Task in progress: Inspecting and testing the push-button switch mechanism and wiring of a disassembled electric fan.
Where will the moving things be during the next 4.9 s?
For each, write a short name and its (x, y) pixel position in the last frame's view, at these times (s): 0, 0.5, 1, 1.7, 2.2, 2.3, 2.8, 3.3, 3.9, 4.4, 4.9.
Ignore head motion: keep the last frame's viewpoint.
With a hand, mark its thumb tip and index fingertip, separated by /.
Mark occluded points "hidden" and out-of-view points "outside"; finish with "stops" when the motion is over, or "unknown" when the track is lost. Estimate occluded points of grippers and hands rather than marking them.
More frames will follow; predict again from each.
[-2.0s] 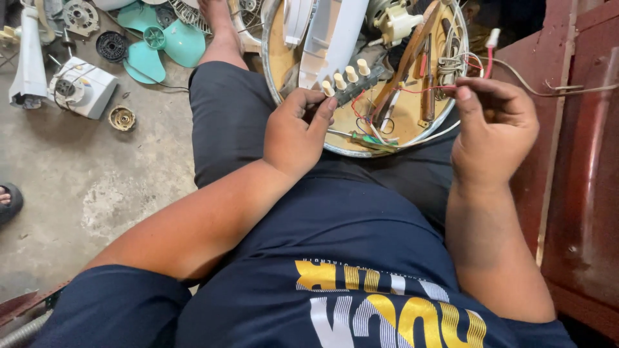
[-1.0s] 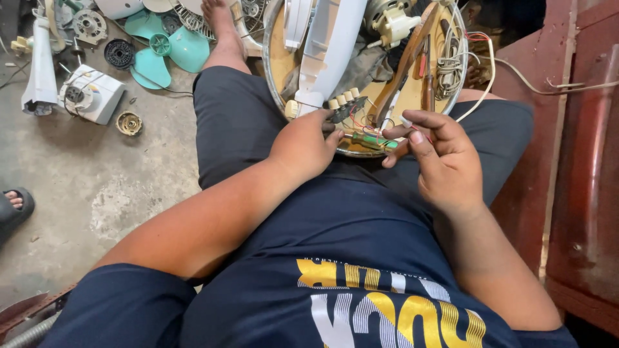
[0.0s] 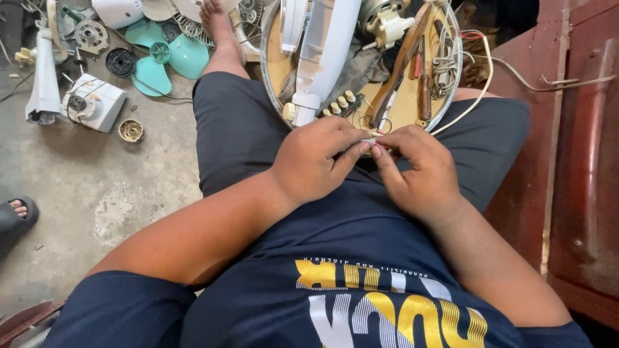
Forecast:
four-button fan switch: (343, 105) (343, 105) (343, 105) (343, 105) (343, 105) (343, 105) (346, 107) (351, 93) (332, 113) (332, 123) (335, 123)
thin colored wires with connectors: (370, 141) (366, 152) (368, 157) (352, 131) (360, 128) (359, 128) (362, 125) (364, 114) (354, 129) (353, 138) (366, 138)
left hand: (365, 142)/(369, 134) (359, 152)/(361, 153) (361, 155)/(363, 161) (343, 130)/(339, 129) (338, 144)/(332, 127) (339, 146)/(332, 131) (341, 134)/(342, 123) (338, 120)/(338, 107) (343, 136)/(339, 113) (338, 135)/(343, 106) (353, 131)/(340, 102)
right hand: (374, 147)/(371, 141) (371, 156)/(367, 153) (372, 159)/(373, 161) (457, 78)/(458, 71) (373, 129)/(375, 115) (370, 133)/(373, 116) (369, 137)/(371, 117) (367, 124)/(365, 118) (359, 138)/(359, 145) (351, 145)/(354, 137) (359, 140)/(377, 139)

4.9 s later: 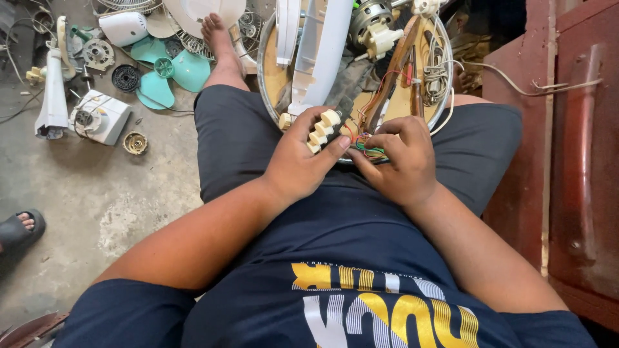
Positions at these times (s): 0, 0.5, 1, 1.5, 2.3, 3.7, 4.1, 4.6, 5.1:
four-button fan switch: (326, 130) (314, 122) (322, 118) (325, 121) (314, 106) (285, 106) (271, 104) (268, 103) (285, 104)
thin colored wires with connectors: (360, 144) (360, 133) (393, 157) (375, 159) (362, 147) (354, 149) (350, 150) (370, 158) (369, 147)
white sheathed cable: (445, 121) (445, 121) (445, 121) (445, 121) (445, 121) (445, 121) (445, 121) (403, 136) (427, 132)
left hand: (346, 138)/(334, 110) (326, 128)/(316, 103) (337, 127)/(330, 106) (335, 128)/(330, 112) (321, 122)/(322, 108) (300, 122)/(295, 99) (289, 116)/(293, 109) (286, 114)/(284, 97) (301, 117)/(304, 104)
right hand: (354, 147)/(370, 145) (371, 141)/(379, 136) (405, 158)/(384, 131) (394, 156)/(379, 150) (371, 142)/(370, 118) (366, 145)/(364, 135) (363, 159)/(361, 146) (416, 136)/(413, 125) (384, 136)/(388, 128)

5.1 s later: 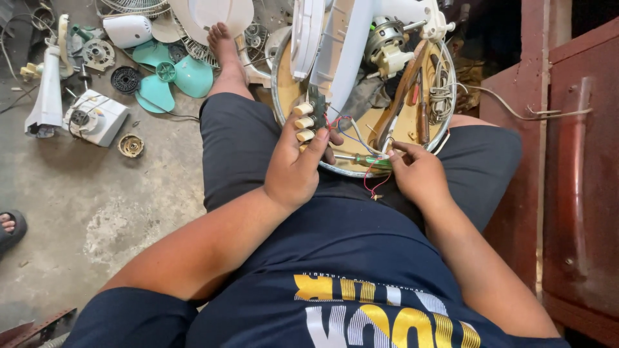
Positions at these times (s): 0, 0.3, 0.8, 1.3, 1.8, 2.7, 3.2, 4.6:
four-button fan switch: (310, 118) (307, 118) (282, 129) (309, 121) (331, 105) (337, 111) (327, 113) (344, 121)
thin colored wires with connectors: (377, 161) (374, 159) (369, 145) (370, 153) (382, 153) (386, 137) (386, 141) (380, 147)
white sheathed cable: (430, 150) (430, 150) (428, 126) (414, 116) (421, 107) stops
left hand: (322, 131)/(323, 118) (320, 132)/(322, 121) (299, 134)/(300, 116) (322, 133)/(316, 122) (344, 117)/(327, 95) (345, 119)/(329, 99) (336, 120)/(322, 104) (348, 124)/(348, 124)
right hand: (390, 151)/(394, 144) (383, 156)/(389, 153) (420, 121)/(439, 112) (391, 141)/(398, 121) (424, 144)/(434, 135) (417, 130)/(414, 112) (415, 143)/(425, 129) (417, 127)/(424, 127)

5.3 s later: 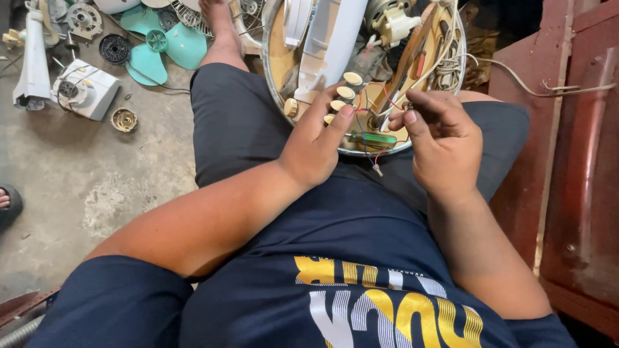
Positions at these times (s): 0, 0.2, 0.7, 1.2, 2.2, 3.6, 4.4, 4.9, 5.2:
four-button fan switch: (345, 99) (345, 98) (354, 102) (358, 106) (361, 113) (346, 96) (324, 75) (341, 113) (342, 107)
thin colored wires with connectors: (379, 135) (378, 134) (372, 131) (372, 130) (370, 132) (385, 122) (376, 128) (394, 120) (397, 116)
left hand: (347, 107)/(345, 83) (347, 108)/(345, 80) (351, 114)/(353, 79) (347, 111)/(358, 83) (341, 96)/(359, 110) (346, 116)/(343, 89) (336, 90)/(318, 72) (357, 121)/(331, 109) (357, 129)/(330, 91)
right hand: (408, 112)/(410, 95) (399, 120)/(405, 103) (378, 131)/(392, 129) (375, 132)/(401, 144) (364, 136)/(390, 160) (474, 73)/(492, 80) (377, 133)/(377, 126) (389, 123)/(397, 108) (403, 115)/(403, 99)

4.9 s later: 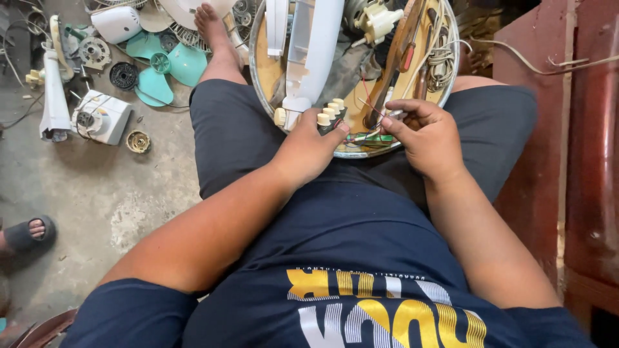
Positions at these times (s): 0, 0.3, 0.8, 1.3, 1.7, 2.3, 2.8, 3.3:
thin colored wires with connectors: (386, 118) (388, 114) (379, 115) (360, 130) (358, 134) (362, 130) stops
left hand: (348, 123)/(323, 112) (345, 132)/(317, 96) (344, 149)/(335, 116) (355, 133)/(351, 132) (354, 138)/(349, 139) (356, 136)/(351, 141) stops
right hand: (382, 120)/(390, 104) (396, 111)/(395, 95) (382, 108)/(376, 96) (362, 125)/(353, 118) (365, 120)/(357, 120) (367, 117)/(369, 138) (367, 116)/(368, 145) (371, 115)/(371, 144)

